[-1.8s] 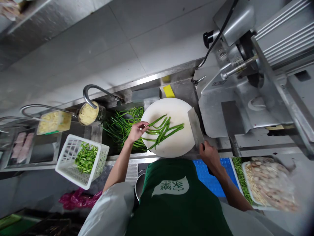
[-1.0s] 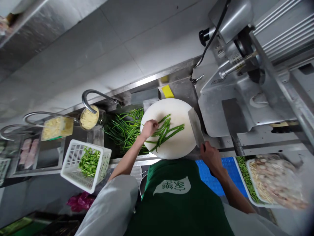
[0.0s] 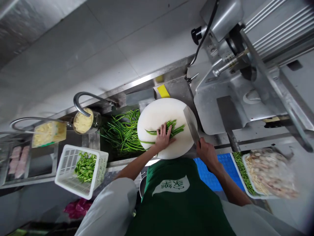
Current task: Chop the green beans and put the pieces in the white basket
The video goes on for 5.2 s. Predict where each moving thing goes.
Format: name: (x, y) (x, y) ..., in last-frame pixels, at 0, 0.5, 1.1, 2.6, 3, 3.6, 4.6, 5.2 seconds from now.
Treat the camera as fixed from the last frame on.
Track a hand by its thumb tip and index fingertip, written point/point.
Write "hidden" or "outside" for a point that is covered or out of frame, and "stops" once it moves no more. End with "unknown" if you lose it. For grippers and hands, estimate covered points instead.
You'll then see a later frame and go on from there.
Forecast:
bunch of green beans: (167, 130) (169, 129) (169, 128) (172, 126) (171, 124) (167, 125) (172, 129) (167, 129)
left hand: (174, 138)/(170, 124) (168, 121)/(169, 120) (161, 133)/(161, 134) (170, 124)/(171, 125) (176, 119)/(177, 120) (169, 131)/(170, 130) (180, 138)/(177, 122) (160, 134)/(159, 123)

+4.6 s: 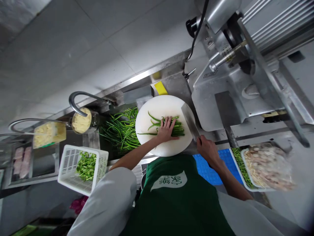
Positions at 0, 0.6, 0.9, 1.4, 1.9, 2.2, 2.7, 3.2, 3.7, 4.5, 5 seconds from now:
steel cleaver with black handle: (190, 122) (190, 122) (190, 122) (190, 121) (191, 122) (190, 121) (191, 122) (196, 122) (198, 124) stops
bunch of green beans: (169, 127) (164, 127) (164, 122) (162, 123) (159, 123) (161, 121) stops
left hand: (178, 136)/(175, 119) (158, 132)/(156, 122) (175, 126)/(163, 117) (163, 131)/(164, 129) (148, 114)/(147, 115) (168, 128)/(159, 118) (160, 135)/(151, 124) (166, 132)/(161, 127) (146, 122)/(147, 119) (168, 138)/(162, 128) (160, 130)/(161, 130)
right hand: (198, 139)/(198, 142) (197, 140)/(197, 141) (197, 139)/(198, 140) (197, 139)/(198, 140) (197, 139)/(198, 141) (197, 139)/(198, 141) (198, 138)/(199, 139) (203, 138)/(204, 138) (204, 142)/(204, 143) stops

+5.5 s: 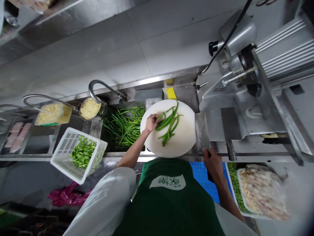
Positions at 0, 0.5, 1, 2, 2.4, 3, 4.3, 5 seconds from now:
steel cleaver with black handle: (203, 132) (202, 133) (201, 134) (201, 134) (202, 134) (201, 134) (176, 132) (170, 132)
bunch of green beans: (169, 123) (170, 123) (167, 129) (168, 125) (171, 124) (168, 127) stops
left hand: (157, 118)/(158, 116) (173, 133)/(168, 122) (151, 131)/(147, 125) (158, 118)/(156, 120) (171, 129)/(169, 127) (163, 111)/(166, 109) (140, 133)/(135, 126) (163, 132)/(158, 121)
right hand: (205, 150)/(204, 153) (205, 149)/(204, 152) (205, 150)/(205, 153) (205, 150)/(205, 152) (203, 149)/(204, 152) (203, 149)/(202, 152) (177, 145)/(177, 148) (172, 143)/(174, 146)

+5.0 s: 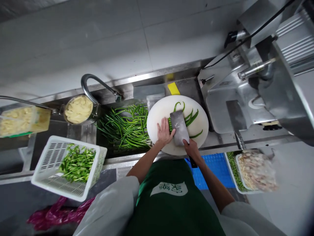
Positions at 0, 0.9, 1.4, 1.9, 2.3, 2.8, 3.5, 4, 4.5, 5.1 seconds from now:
steel cleaver with black handle: (180, 128) (173, 124) (184, 122) (199, 126) (184, 127) (181, 126) (189, 120) (192, 121) (188, 124) (189, 124)
left hand: (175, 129)/(168, 118) (174, 128)/(167, 117) (167, 128)/(165, 119) (169, 117)/(171, 113) (179, 126)/(173, 115) (179, 126)/(172, 115) (172, 128)/(169, 118) (178, 123)/(175, 114) (181, 124)/(177, 114) (183, 125)/(178, 114)
right hand: (184, 139)/(185, 142) (176, 136)/(178, 138) (186, 134)/(186, 137) (199, 138)/(198, 143) (188, 137)/(188, 140) (183, 135)/(184, 139) (189, 131)/(189, 134) (195, 131)/(195, 136) (191, 134)/(190, 137) (192, 134)/(194, 137)

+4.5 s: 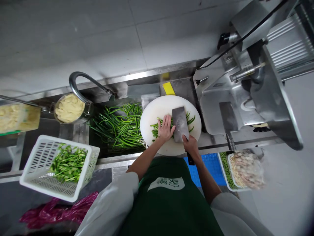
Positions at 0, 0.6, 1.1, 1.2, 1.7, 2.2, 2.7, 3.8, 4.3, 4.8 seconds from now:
steel cleaver with black handle: (181, 125) (182, 126) (178, 124) (177, 124) (175, 123) (186, 123) (184, 126) (193, 124) (188, 125) (184, 122)
right hand: (183, 135)/(183, 139) (185, 136)/(186, 139) (180, 134)/(182, 138) (179, 134)/(181, 138) (176, 132)/(178, 135) (190, 132)/(190, 135) (189, 136)/(190, 139) (195, 133)/(194, 138) (192, 135)/(192, 139) (185, 132)/(186, 135)

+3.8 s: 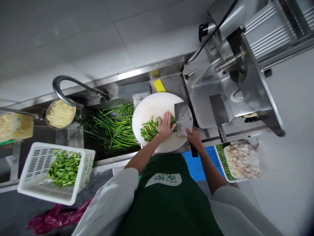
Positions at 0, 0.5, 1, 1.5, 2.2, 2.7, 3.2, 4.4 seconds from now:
steel cleaver with black handle: (184, 120) (179, 121) (175, 118) (189, 122) (180, 119) (194, 114) (192, 123) hidden
left hand: (175, 124)/(171, 113) (176, 124)/(171, 113) (174, 125)/(170, 115) (178, 127)/(174, 116) (180, 127)/(176, 116) (178, 133)/(176, 120) (185, 128)/(181, 116) (179, 127)/(175, 116)
right hand: (186, 129)/(186, 133) (183, 131)/(184, 135) (177, 128)/(178, 131) (192, 130)/(193, 135) (183, 131)/(184, 134) (195, 126)/(195, 130) (196, 134)/(197, 139) unknown

